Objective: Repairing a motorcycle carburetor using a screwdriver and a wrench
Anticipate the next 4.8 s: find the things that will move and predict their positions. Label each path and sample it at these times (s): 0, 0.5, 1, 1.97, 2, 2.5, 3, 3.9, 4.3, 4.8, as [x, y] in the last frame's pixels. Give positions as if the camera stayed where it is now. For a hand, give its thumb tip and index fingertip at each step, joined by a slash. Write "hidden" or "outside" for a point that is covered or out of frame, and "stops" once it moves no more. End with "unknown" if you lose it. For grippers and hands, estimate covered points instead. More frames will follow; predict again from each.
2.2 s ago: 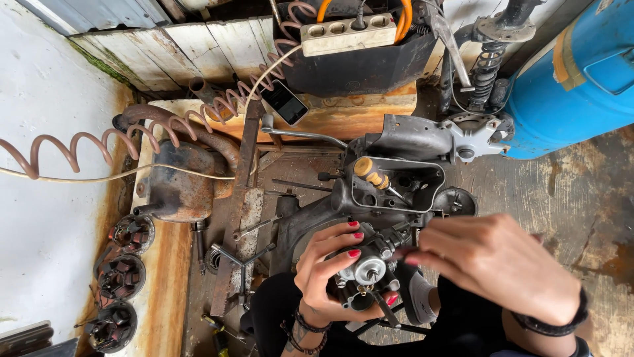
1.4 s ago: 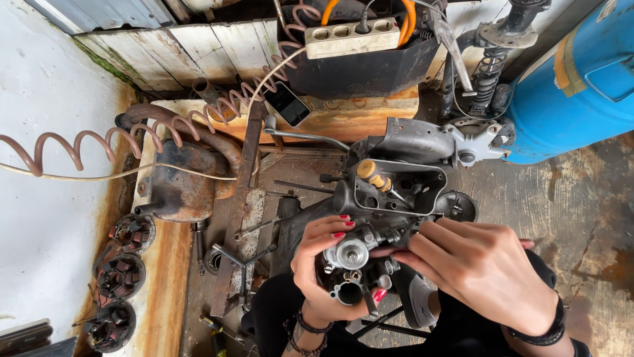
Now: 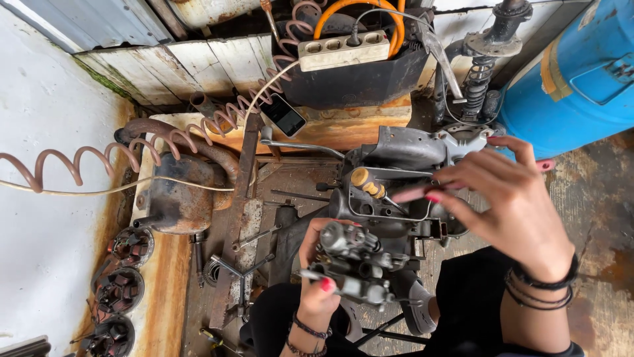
grey metal carburetor: [355, 264] [333, 242] [361, 262] [238, 246] [240, 245] [297, 246] [309, 285] [381, 271] [385, 277] [386, 276]
short red fuel hose: [424, 190] [402, 187] [407, 186] [417, 185] stops
steel combination wrench: hidden hidden hidden hidden hidden hidden [340, 216] [450, 238] [454, 246] [447, 242]
left hand: [335, 281]/[342, 231] [316, 257]/[333, 207] [360, 293]/[355, 214] [212, 263]/[230, 217] [212, 263]/[231, 216] [295, 270]/[275, 231] [327, 326]/[297, 247] [408, 298]/[378, 238] [406, 309]/[384, 244] [406, 304]/[385, 243]
right hand: [429, 197]/[441, 182] [411, 187]/[410, 186] [396, 187]/[391, 183] [277, 236]/[274, 206] [275, 231]/[274, 204] [269, 218]/[270, 197] [349, 220]/[347, 227] [435, 252]/[448, 236] [445, 261]/[456, 246] [435, 255]/[451, 239]

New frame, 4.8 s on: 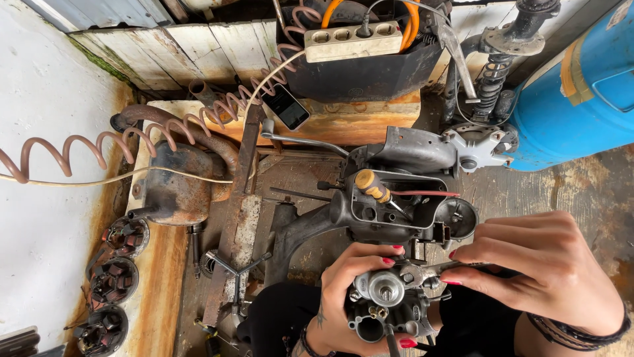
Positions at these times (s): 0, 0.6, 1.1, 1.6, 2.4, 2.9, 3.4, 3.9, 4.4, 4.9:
grey metal carburetor: [390, 301] [365, 276] [386, 320] [383, 291] [389, 293] [403, 334] [373, 277] [367, 287] [365, 288] [362, 286]
steel combination wrench: [458, 266] [422, 251] [463, 275] [463, 267] [456, 268] [472, 288] [502, 214] [464, 272] [456, 250] [444, 249]
left hand: [411, 336]/[391, 264] [393, 301]/[353, 239] outside/[405, 290] [399, 323]/[383, 254] [405, 328]/[389, 258] outside/[431, 306] [386, 311]/[366, 241] [390, 318]/[358, 250] [389, 318]/[359, 251] [383, 315]/[355, 249]
right hand: [444, 280]/[462, 263] [405, 255]/[428, 259] [444, 295]/[458, 287] [449, 277]/[463, 265] [449, 282]/[459, 269] [461, 311]/[468, 295] [509, 233]/[497, 224] [497, 287]/[472, 278] [493, 249]/[477, 261] [477, 247]/[446, 259]

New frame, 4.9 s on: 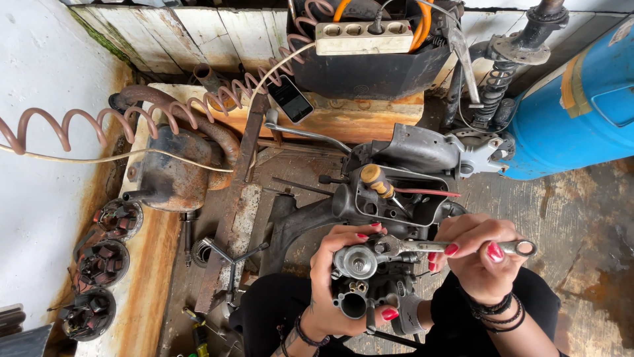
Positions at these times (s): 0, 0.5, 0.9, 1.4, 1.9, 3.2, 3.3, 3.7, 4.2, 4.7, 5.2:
grey metal carburetor: [371, 279] [390, 292] [405, 301] [370, 280] [378, 278] [371, 273] [372, 276] [367, 273] [336, 295] [336, 292] [425, 249]
steel combination wrench: [452, 247] [450, 231] [478, 224] [449, 275] [440, 217] [466, 268] [464, 272] [457, 275] [553, 245] [463, 267] [543, 232]
left hand: [392, 308]/[364, 241] [401, 332]/[392, 258] [417, 339]/[412, 266] [394, 307]/[362, 242] [398, 305]/[378, 240] [390, 307]/[368, 237] [392, 310]/[371, 240] [389, 301]/[372, 236] [290, 311]/[338, 245] [295, 305]/[341, 246] [443, 281]/[417, 208]
right hand: [486, 246]/[453, 257] [471, 205]/[458, 232] [505, 193]/[488, 224] [485, 283]/[443, 276] [460, 196]/[441, 220] [504, 276]/[456, 270] [494, 278]/[453, 270] [489, 288]/[445, 274] [598, 269]/[560, 254] [487, 292]/[462, 275] [589, 255]/[551, 243]

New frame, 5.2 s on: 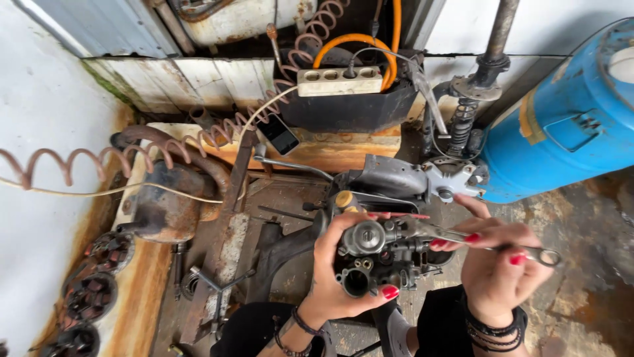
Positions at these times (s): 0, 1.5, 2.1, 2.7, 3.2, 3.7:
grey metal carburetor: [378, 258] [356, 265] [352, 263] [369, 269] [390, 287] [321, 237]
steel combination wrench: [480, 241] [440, 240] [430, 243] [437, 230] [455, 213] [446, 179]
left hand: [393, 284]/[372, 223] [370, 287]/[354, 231] [366, 288]/[349, 231] [380, 294]/[372, 240] [395, 315]/[397, 255] [294, 239]/[315, 220]
right hand: [515, 258]/[488, 250] [473, 240]/[442, 247] [462, 243]/[431, 251] [462, 214]/[433, 237] [478, 183]/[469, 209] [464, 170]/[447, 178]

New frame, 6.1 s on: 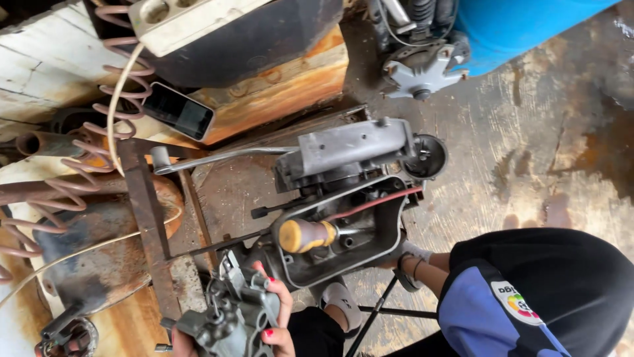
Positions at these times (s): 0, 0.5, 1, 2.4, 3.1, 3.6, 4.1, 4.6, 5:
grey metal carburetor: hidden hidden [234, 322] outside outside outside outside outside outside
steel combination wrench: hidden [431, 187] [470, 154] outside outside outside outside [424, 323] outside
right hand: [379, 264]/[383, 264] [423, 186]/[423, 181] [481, 136]/[463, 134] outside [434, 299]/[436, 328] outside outside/[482, 354] [410, 266]/[417, 292] outside

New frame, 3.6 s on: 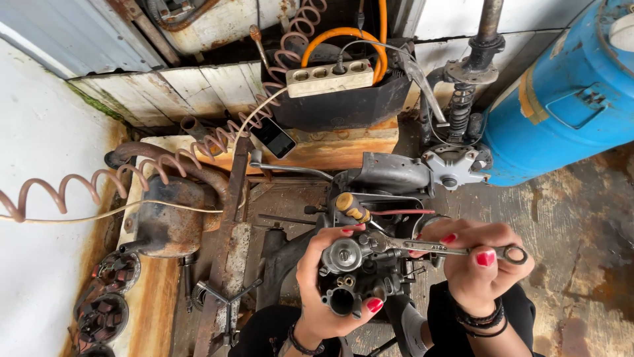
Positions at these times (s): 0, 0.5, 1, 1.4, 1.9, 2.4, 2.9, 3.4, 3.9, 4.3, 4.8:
grey metal carburetor: [359, 276] [356, 279] [395, 306] [365, 275] [361, 277] [360, 281] [376, 295] [358, 285] [351, 283] [377, 304] [382, 306]
steel combination wrench: [444, 248] [438, 243] [424, 228] [451, 235] [443, 250] [429, 226] [459, 224] [459, 272] [436, 241] [434, 234] [475, 237]
left hand: [376, 296]/[352, 237] [374, 300]/[350, 242] [402, 334]/[404, 268] [382, 300]/[363, 240] [378, 302]/[357, 240] [377, 308]/[359, 243] [387, 327]/[383, 259] [378, 306]/[355, 246] [370, 306]/[346, 245] [384, 339]/[384, 269] [386, 340]/[387, 268]
right hand: [483, 249]/[473, 255] [469, 238]/[452, 244] [424, 188]/[424, 213] [487, 225]/[464, 237] [481, 247]/[458, 248] [461, 205]/[440, 225] [483, 200]/[467, 224] [496, 278]/[486, 271] [470, 232]/[450, 241] [448, 199]/[438, 227] [516, 210]/[493, 238]

